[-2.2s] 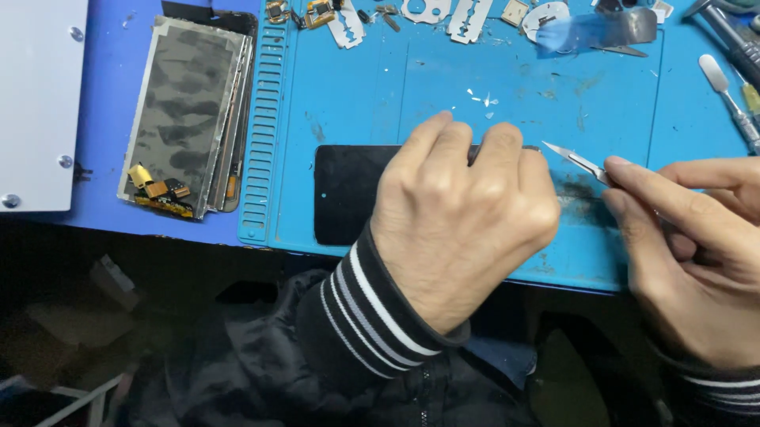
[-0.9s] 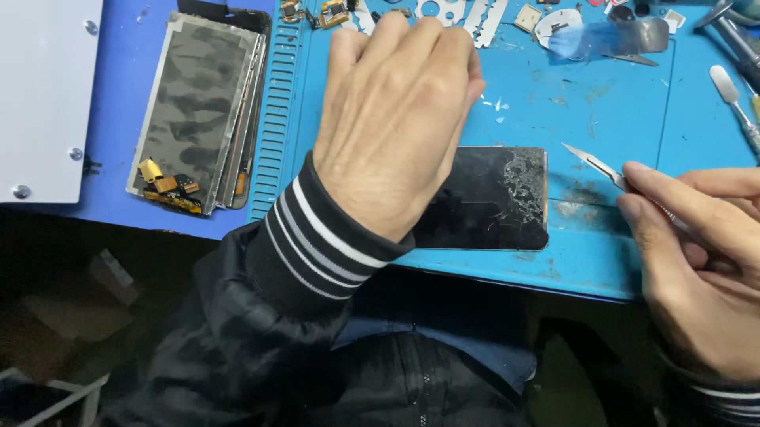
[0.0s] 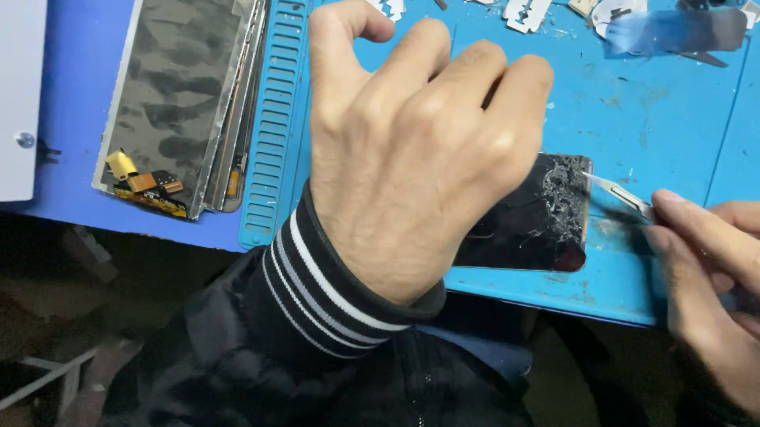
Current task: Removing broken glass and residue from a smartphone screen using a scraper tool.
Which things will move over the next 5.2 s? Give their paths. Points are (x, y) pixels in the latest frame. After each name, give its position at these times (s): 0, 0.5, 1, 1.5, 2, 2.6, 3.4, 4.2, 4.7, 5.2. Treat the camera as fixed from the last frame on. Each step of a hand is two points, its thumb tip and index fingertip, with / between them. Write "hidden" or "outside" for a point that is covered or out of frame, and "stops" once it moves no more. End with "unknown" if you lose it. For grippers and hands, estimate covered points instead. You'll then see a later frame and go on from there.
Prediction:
metal scalpel: (645, 210) (628, 228) (611, 219) (621, 218) (615, 210) (599, 216) (599, 210) stops
left hand: (491, 58)/(496, 110) (477, 141)/(477, 145) (525, 235)/(501, 138) (527, 251)/(497, 154) (522, 261)/(499, 152) (522, 261)/(498, 152) (521, 259)/(499, 148) stops
right hand: (658, 246)/(671, 203) (650, 260)/(644, 220) (644, 255)/(625, 209) (655, 269)/(642, 209) (636, 257)/(633, 208) (633, 278)/(608, 214) (626, 259)/(611, 206) (621, 244)/(611, 205) (629, 255)/(617, 207) (623, 243)/(613, 206)

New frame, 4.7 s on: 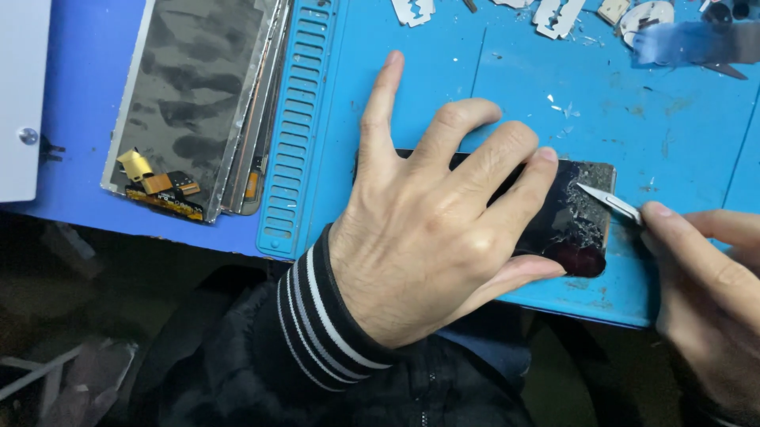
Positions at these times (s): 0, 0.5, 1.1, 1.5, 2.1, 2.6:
right hand: (658, 263)/(653, 215) (653, 250)/(648, 213) (656, 256)/(651, 212) (663, 244)/(667, 211) (668, 250)/(663, 210) (658, 266)/(649, 218)

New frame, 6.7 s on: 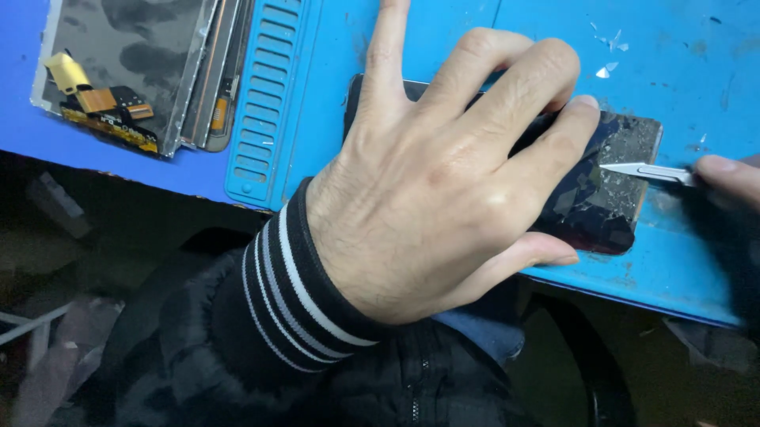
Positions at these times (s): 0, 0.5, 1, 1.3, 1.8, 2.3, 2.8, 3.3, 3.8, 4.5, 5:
metal scalpel: hidden hidden hidden (670, 177) (668, 178) (619, 170) (602, 173) (613, 175) (641, 172) (632, 173) (639, 175)
left hand: (573, 253)/(576, 111) (574, 258)/(577, 111) (577, 260)/(588, 101) (580, 259)/(588, 103) (580, 261)/(591, 106) (598, 264)/(638, 78) (657, 293)/(652, 190) (646, 296)/(663, 186) (699, 144)/(687, 157) (711, 171)/(676, 180) (714, 161)/(678, 170)

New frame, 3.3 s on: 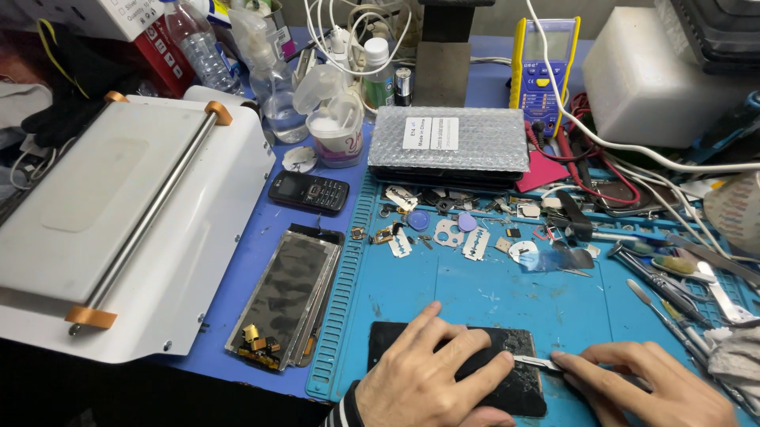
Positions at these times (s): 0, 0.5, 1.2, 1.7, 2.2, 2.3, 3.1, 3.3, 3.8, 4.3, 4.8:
metal scalpel: (550, 364) (549, 358) (550, 360) (551, 360) (551, 360) (550, 360) (559, 355) (565, 357) (576, 360) (560, 363) (578, 357)
left hand: (512, 417)/(506, 358) (501, 337)/(499, 343) (505, 347)/(496, 353) (505, 343)/(496, 349) (503, 342)/(496, 348) (499, 341)/(493, 349) (487, 381)/(469, 332) (484, 380)/(465, 334) (480, 363)/(474, 329) (472, 347)/(471, 343) (479, 370)/(473, 329)
right hand: (600, 398)/(558, 363) (585, 387)/(556, 359) (597, 394)/(558, 360) (598, 392)/(561, 360) (605, 397)/(562, 362) (603, 395)/(562, 362) (595, 376)/(568, 347) (601, 379)/(571, 347) outside/(585, 368) (614, 419)/(563, 370) (609, 382)/(583, 349)

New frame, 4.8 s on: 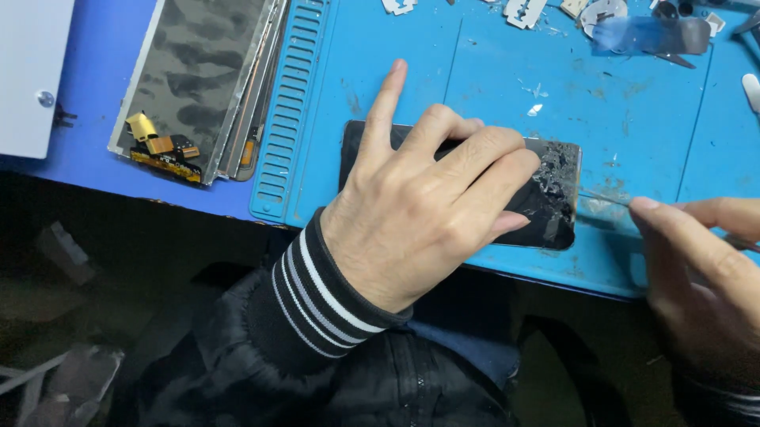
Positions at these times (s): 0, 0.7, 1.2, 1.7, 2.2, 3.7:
metal scalpel: (625, 203) (587, 210) (585, 214) (608, 208) (611, 204) (621, 217)
left hand: (514, 215)/(530, 157) (551, 207)/(542, 205) (575, 203)/(585, 190) (572, 184)/(564, 189) (605, 93)/(609, 99) (485, 179)/(500, 151)
right hand: (646, 233)/(646, 196) (608, 266)/(601, 218) (608, 254)/(603, 221) (636, 242)/(631, 215) (639, 242)/(635, 210) (643, 249)/(651, 211)

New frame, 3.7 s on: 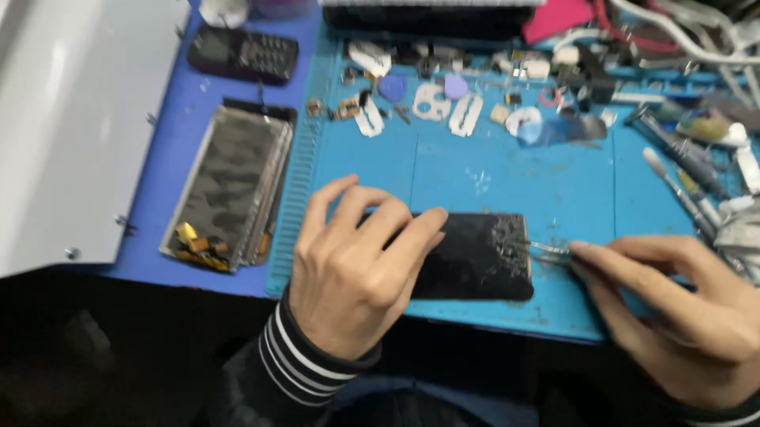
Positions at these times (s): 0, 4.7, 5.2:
metal scalpel: (565, 250) (579, 238) (550, 238)
left hand: (430, 231)/(435, 209) (464, 283)/(443, 211) (464, 292)/(445, 219)
right hand: (591, 277)/(584, 243) (612, 271)/(593, 234) (584, 271)/(556, 223)

